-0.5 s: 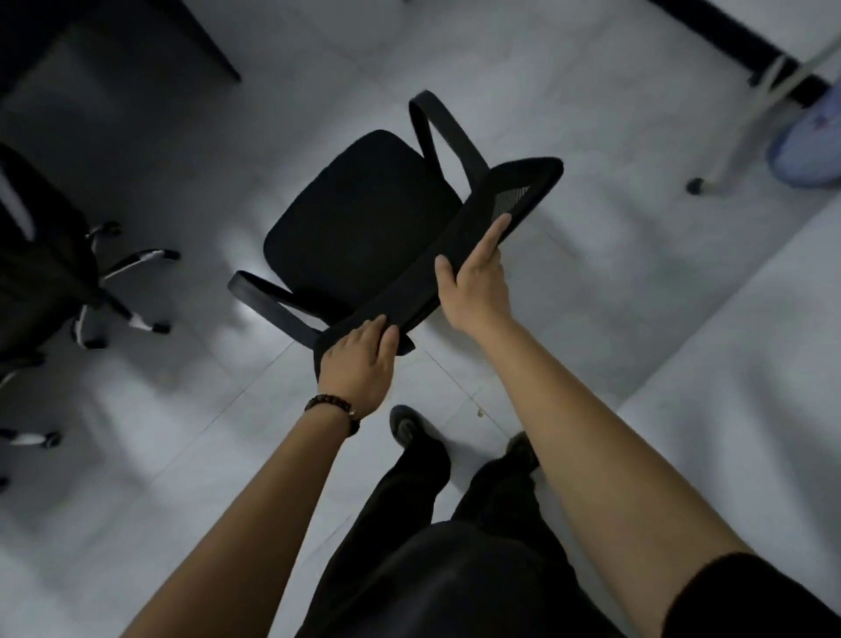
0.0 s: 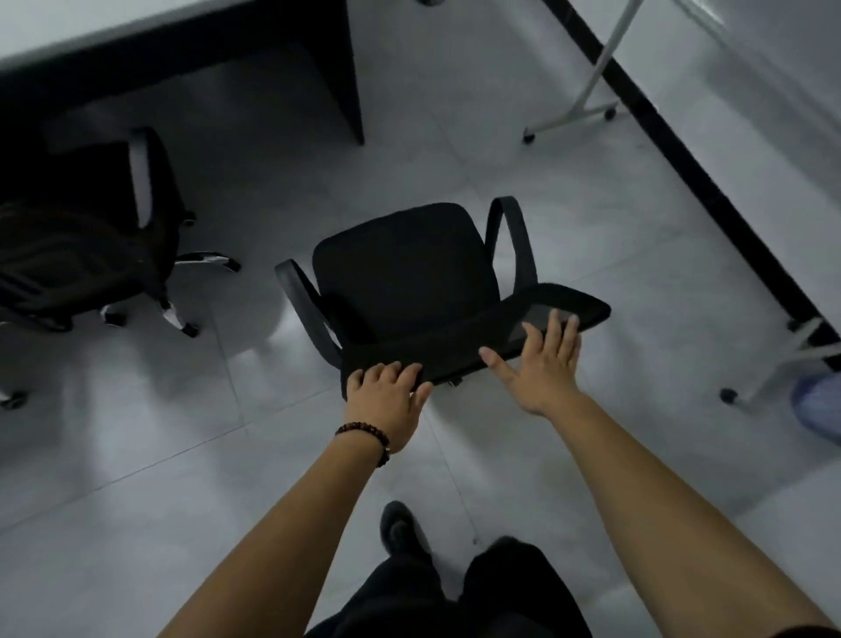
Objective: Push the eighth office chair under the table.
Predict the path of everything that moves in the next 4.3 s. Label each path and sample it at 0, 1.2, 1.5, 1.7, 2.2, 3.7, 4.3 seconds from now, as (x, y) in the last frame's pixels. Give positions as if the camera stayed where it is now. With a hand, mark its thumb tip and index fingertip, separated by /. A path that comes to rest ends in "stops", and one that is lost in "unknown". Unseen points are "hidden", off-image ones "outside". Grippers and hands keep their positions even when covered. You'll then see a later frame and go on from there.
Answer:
black mesh-back office chair: (427, 300) (247, 57) (198, 27) (190, 13) (200, 14) (204, 34) (119, 43)
black mesh-back office chair: (76, 237) (76, 237) (76, 237) (76, 237) (76, 237) (76, 237) (58, 240)
left hand: (427, 382)/(417, 361) (245, 128)/(236, 140) (205, 94)/(201, 108) (197, 82)/(192, 96) (202, 85)/(198, 102) (126, 96)/(105, 85) outside
right hand: (484, 349)/(530, 319) (303, 102)/(328, 110) (263, 73)/(296, 84) (254, 61)/(286, 73) (258, 63)/(293, 78) (220, 74)/(249, 79) outside/(17, 149)

